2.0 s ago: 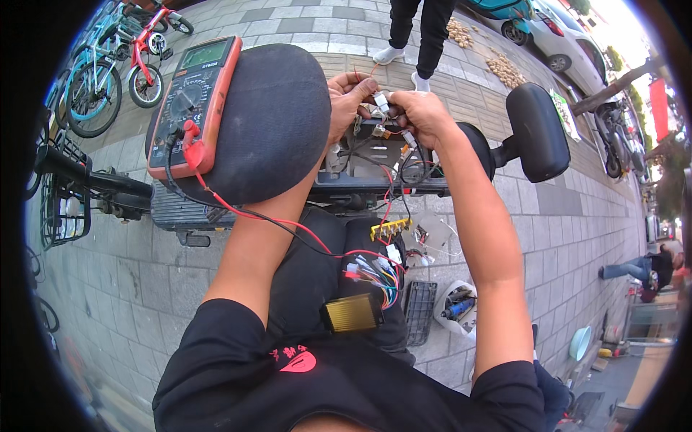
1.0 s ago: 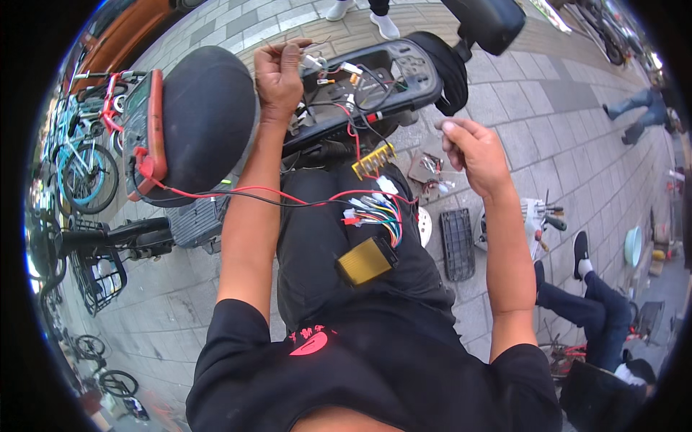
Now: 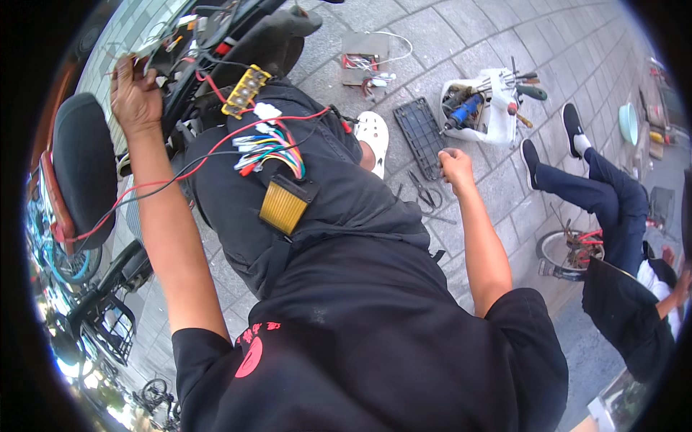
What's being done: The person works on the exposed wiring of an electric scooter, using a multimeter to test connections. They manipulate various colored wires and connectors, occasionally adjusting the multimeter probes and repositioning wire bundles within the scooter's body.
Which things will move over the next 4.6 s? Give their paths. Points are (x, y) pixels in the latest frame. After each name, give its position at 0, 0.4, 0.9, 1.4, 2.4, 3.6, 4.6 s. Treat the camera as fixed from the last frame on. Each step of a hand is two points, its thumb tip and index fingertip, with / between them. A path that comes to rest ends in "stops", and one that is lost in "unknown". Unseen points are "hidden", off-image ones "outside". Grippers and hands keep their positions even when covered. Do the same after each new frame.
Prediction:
red and black multimeter probes with leads: (342, 120) (342, 120) (342, 120) (342, 120) (360, 88) (351, 79) (315, 68)
scooter wire bundle with white connectors: (155, 52) (167, 45) (162, 45) (170, 51) (159, 46) (173, 57) (171, 51)
left hand: (127, 65)/(127, 60) (138, 54)/(150, 48) (138, 47)/(154, 44) (131, 52)/(145, 48) (138, 56)/(148, 48) (135, 50)/(144, 48) (135, 48)/(146, 45)
right hand: (439, 152)/(440, 152) (415, 154)/(413, 156) (357, 88)/(356, 74) (353, 148)/(348, 112) (356, 88)/(357, 83) (327, 12)/(318, 41) (314, 7)/(277, 22)

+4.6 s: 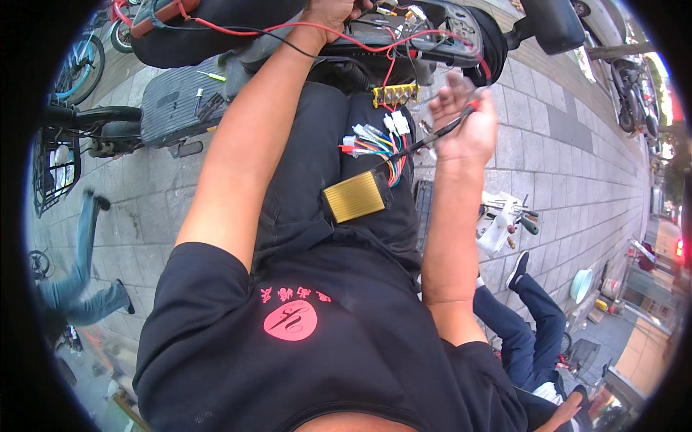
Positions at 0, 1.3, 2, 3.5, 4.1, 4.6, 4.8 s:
red and black multimeter probes with leads: (452, 124) (435, 12) (437, 8) (405, 13) (509, 18) (504, 20) (515, 26)
scooter wire bundle with white connectors: (381, 9) (391, 9) (395, 9) (396, 23) (390, 1) (386, 4) (388, 7)
right hand: (484, 93)/(459, 78) outside outside/(443, 2) (418, 3)/(401, 16) outside/(497, 14) (484, 12)/(489, 30) (492, 14)/(496, 37)

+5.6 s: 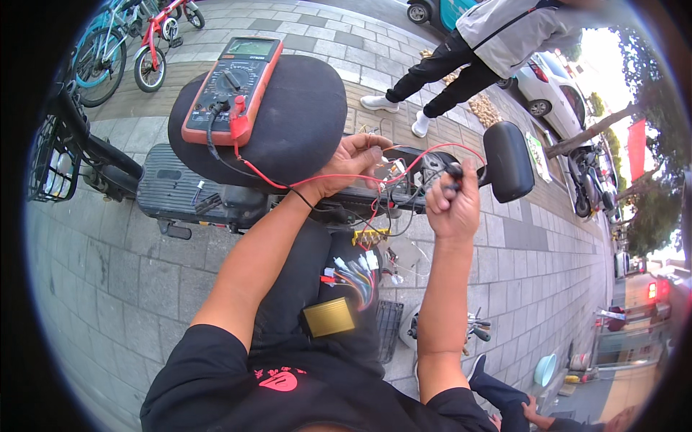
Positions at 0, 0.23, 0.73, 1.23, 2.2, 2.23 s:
red and black multimeter probes with leads: (453, 176) (445, 169) (439, 157) (420, 157) (397, 155) (397, 155)
scooter wire bundle with white connectors: (387, 163) (386, 159) (385, 158) (380, 157) (376, 146) (376, 146)
left hand: (381, 150)/(390, 148) (377, 148)/(390, 143) (374, 151)/(389, 144) (370, 148)/(387, 143) (377, 142)/(376, 146) (377, 142)/(375, 146)
right hand: (475, 161)/(456, 176) (462, 154)/(440, 163) (456, 145)/(435, 149) (446, 152)/(421, 151) (421, 149)/(409, 146) (419, 149)/(409, 146)

